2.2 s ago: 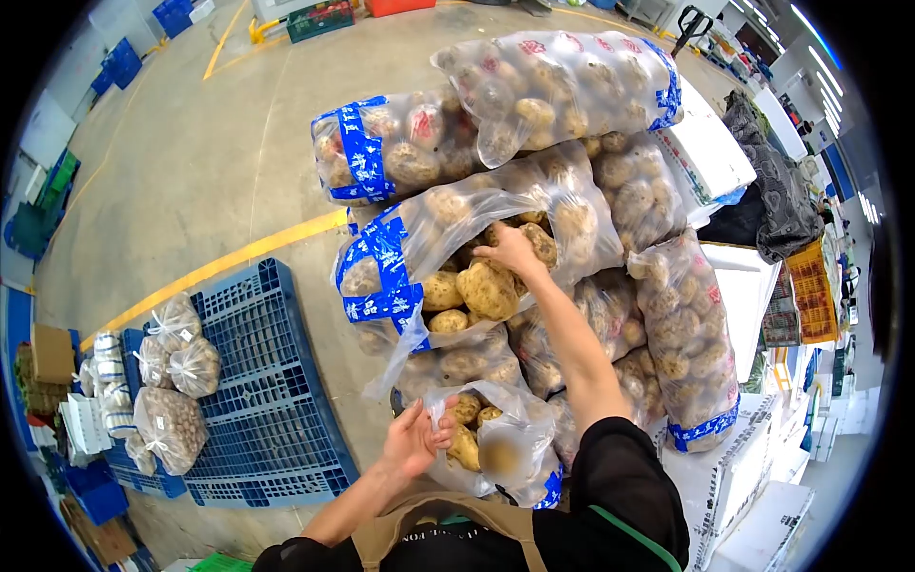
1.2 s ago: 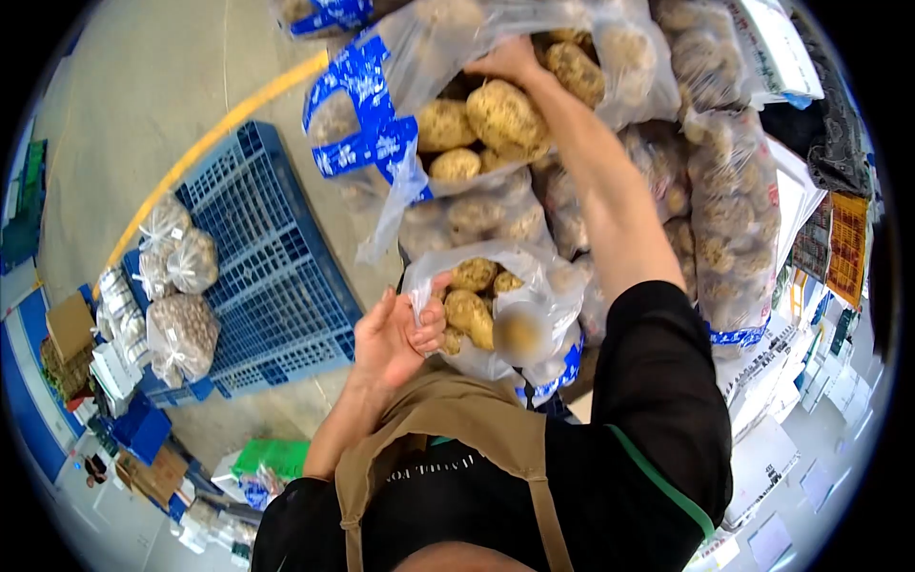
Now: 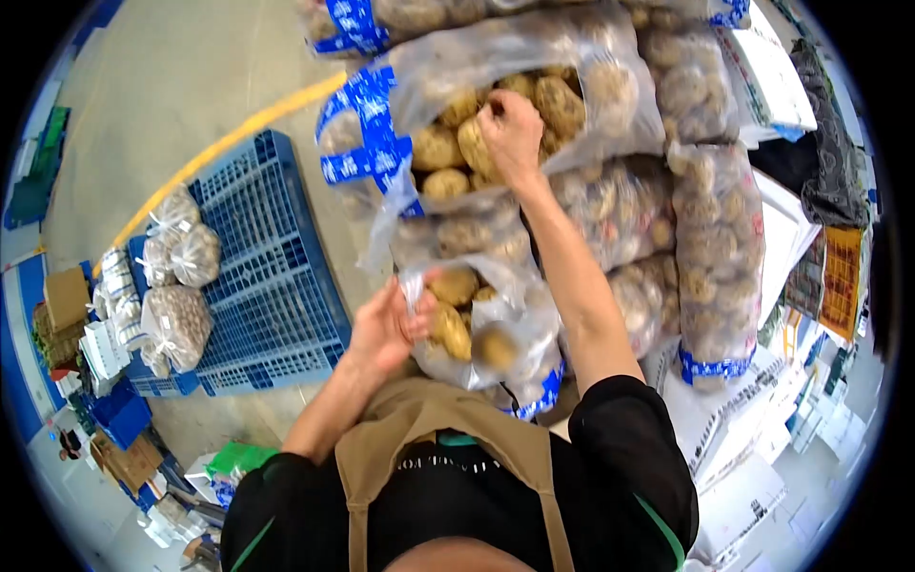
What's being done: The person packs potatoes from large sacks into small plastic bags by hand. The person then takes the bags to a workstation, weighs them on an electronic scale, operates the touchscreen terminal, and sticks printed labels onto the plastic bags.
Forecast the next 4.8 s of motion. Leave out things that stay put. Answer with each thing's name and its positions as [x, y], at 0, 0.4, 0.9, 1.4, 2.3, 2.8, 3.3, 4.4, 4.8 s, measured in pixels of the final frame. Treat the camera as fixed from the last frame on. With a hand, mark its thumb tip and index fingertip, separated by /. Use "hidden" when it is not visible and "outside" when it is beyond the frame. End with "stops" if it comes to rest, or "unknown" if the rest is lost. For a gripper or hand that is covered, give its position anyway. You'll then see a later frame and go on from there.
small clear plastic bag of potatoes: [476, 320] [471, 339] [465, 336] [475, 381] [482, 386] [494, 375] [483, 334] [495, 322] [492, 323]
small round potato: hidden hidden [545, 155] [494, 358] hidden hidden hidden hidden hidden
left hand: [392, 274]/[438, 274] [397, 293]/[442, 290] [385, 281]/[435, 279] [378, 322]/[440, 324] [373, 351]/[427, 360] [433, 346]/[468, 356] [422, 318]/[464, 326] [418, 294]/[463, 293] [411, 293]/[457, 292]
right hand: [470, 116]/[488, 91] [444, 108]/[475, 74] [524, 149]/[539, 134] [473, 382]/[487, 357] [562, 413]/[576, 409] [555, 198]/[566, 173] [533, 54]/[570, 58] [524, 175]/[529, 146] [539, 156]/[552, 117]

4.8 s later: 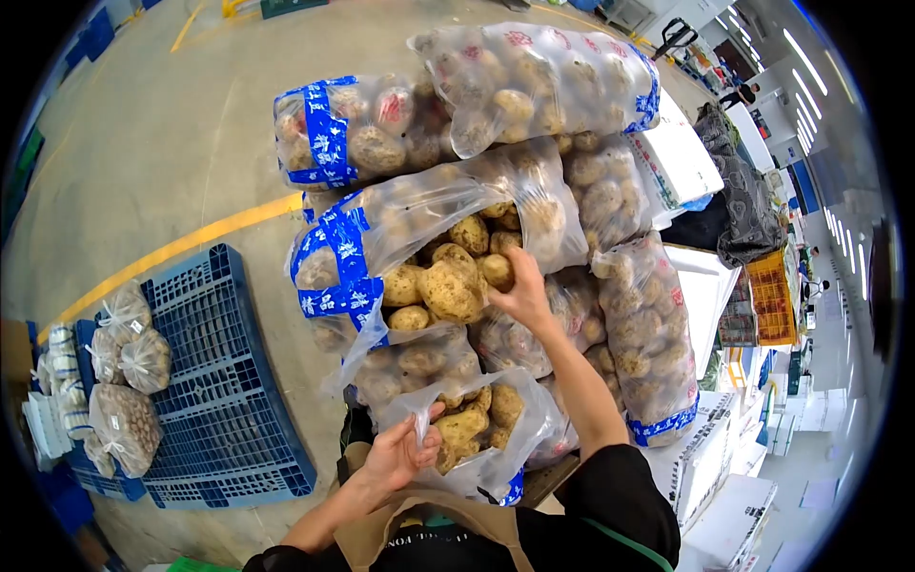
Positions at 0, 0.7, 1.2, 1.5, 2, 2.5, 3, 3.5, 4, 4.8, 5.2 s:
small clear plastic bag of potatoes: [476, 429] [465, 421] [460, 425] [457, 428] [456, 428] [462, 433] [462, 419] [465, 431] [453, 561] outside outside
left hand: [407, 414]/[441, 409] [406, 420]/[440, 415] [401, 426]/[434, 421] [406, 424]/[439, 420] [403, 423]/[436, 419] [407, 421]/[440, 416] [404, 414]/[436, 409] [431, 441]/[450, 435] outside outside outside
right hand: [493, 291]/[502, 258] [496, 246]/[494, 230] [493, 244]/[498, 229] [493, 247]/[496, 233] [490, 255]/[489, 228] [486, 309]/[479, 286] [492, 263]/[498, 232] [526, 412]/[543, 386] [567, 528]/[554, 529] outside outside

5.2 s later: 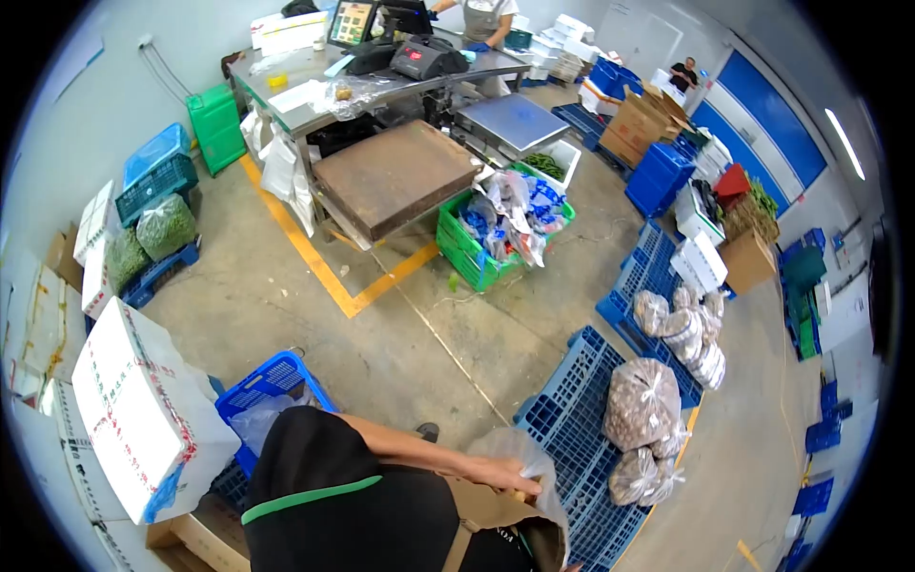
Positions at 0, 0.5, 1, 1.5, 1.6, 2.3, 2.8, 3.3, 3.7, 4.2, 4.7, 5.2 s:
small clear plastic bag of potatoes: [518, 472] [471, 313] [404, 146] [394, 148] [392, 150] [389, 149] [389, 149] [386, 137] stops
large oblong potato: hidden hidden hidden hidden hidden hidden hidden [371, 129] [372, 135] [364, 76] [364, 84] [363, 89]
left hand: [542, 490]/[521, 495] [414, 248]/[425, 270] [346, 101]/[366, 117] [358, 106]/[369, 114] [360, 107]/[369, 115] [369, 105]/[376, 115] [366, 106]/[374, 119] [350, 113]/[360, 124] [353, 115]/[358, 124] [330, 114]/[332, 121] [305, 91]/[309, 95] [298, 64]/[301, 66]
right hand: [585, 554]/[569, 533] [577, 273]/[542, 281] [470, 88]/[448, 102] [423, 116]/[425, 124] [417, 122]/[419, 129] [402, 115]/[410, 125] [403, 111]/[411, 119] [378, 132]/[385, 131] [364, 139]/[380, 134] [357, 77]/[373, 71] [358, 78]/[371, 81] [354, 79]/[357, 78]

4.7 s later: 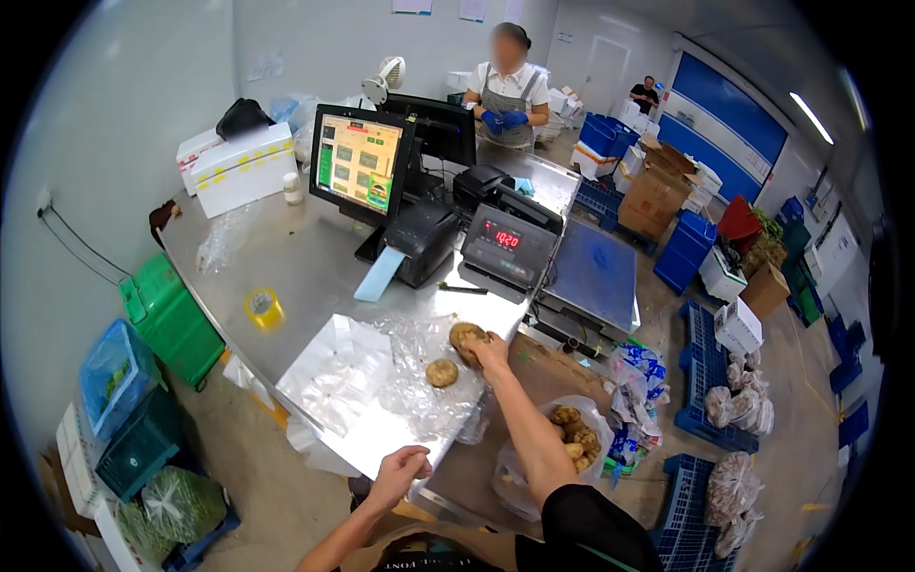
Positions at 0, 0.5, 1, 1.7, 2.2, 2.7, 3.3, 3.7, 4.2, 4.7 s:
left hand: [421, 454]/[429, 453] [314, 314]/[322, 315] [299, 269]/[304, 270] [304, 257]/[305, 260] [305, 257]/[306, 260] stops
right hand: [466, 345]/[482, 336] [471, 359]/[474, 354] [362, 258]/[362, 242] [316, 175]/[320, 162] [305, 212]/[305, 198] [315, 229]/[314, 215] [313, 238]/[313, 229] [311, 245]/[312, 235] [300, 254]/[301, 246] [306, 261]/[309, 253]

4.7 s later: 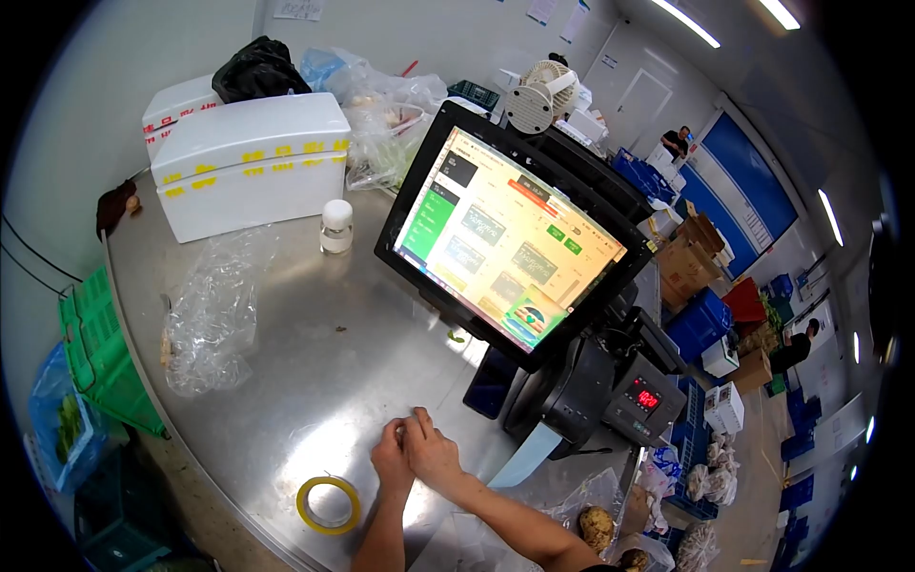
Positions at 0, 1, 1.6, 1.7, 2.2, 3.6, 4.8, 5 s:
small clear plastic bag of potatoes: [642, 555] [642, 555] [642, 555] [642, 555] [642, 555] outside outside outside
left hand: [410, 430]/[403, 423] [409, 429]/[404, 425] [408, 429]/[403, 424] [408, 429]/[403, 424] [410, 428]/[405, 424] outside outside outside/[629, 571]
right hand: [408, 439]/[411, 423] [409, 438]/[413, 426] [409, 439]/[413, 426] [409, 439]/[413, 426] [423, 449]/[427, 428] [689, 569]/outside outside outside

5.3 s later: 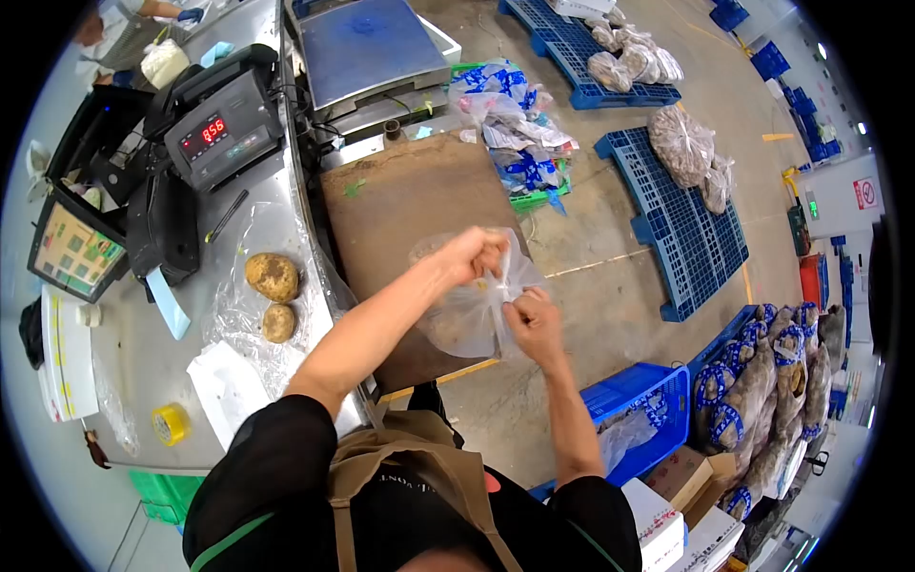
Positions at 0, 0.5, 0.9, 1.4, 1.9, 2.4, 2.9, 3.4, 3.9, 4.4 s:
small clear plastic bag of potatoes: [475, 296] [464, 306] [465, 300] [472, 296] [450, 300] [462, 292] stops
white printed label: hidden hidden [154, 280] [154, 280] [154, 280] [154, 280] [150, 285] [128, 273] [404, 319] [325, 358]
left hand: [498, 240]/[494, 246] [470, 258]/[483, 259] [491, 298]/[495, 298] [477, 243]/[476, 236] [208, 293]/[210, 285] [155, 304]/[156, 296] [150, 298]/[149, 287] [162, 308]/[163, 297] [162, 350]/[163, 345] [240, 375]/[260, 374]
right hand: [504, 311]/[516, 322] [537, 313]/[511, 300] [509, 290]/[496, 267] [465, 357]/[482, 353] [427, 302]/[435, 290] [148, 301]/[141, 297] [145, 296]/[144, 292] [121, 281]/[124, 278] [397, 332]/[401, 327] [333, 379]/[325, 378]

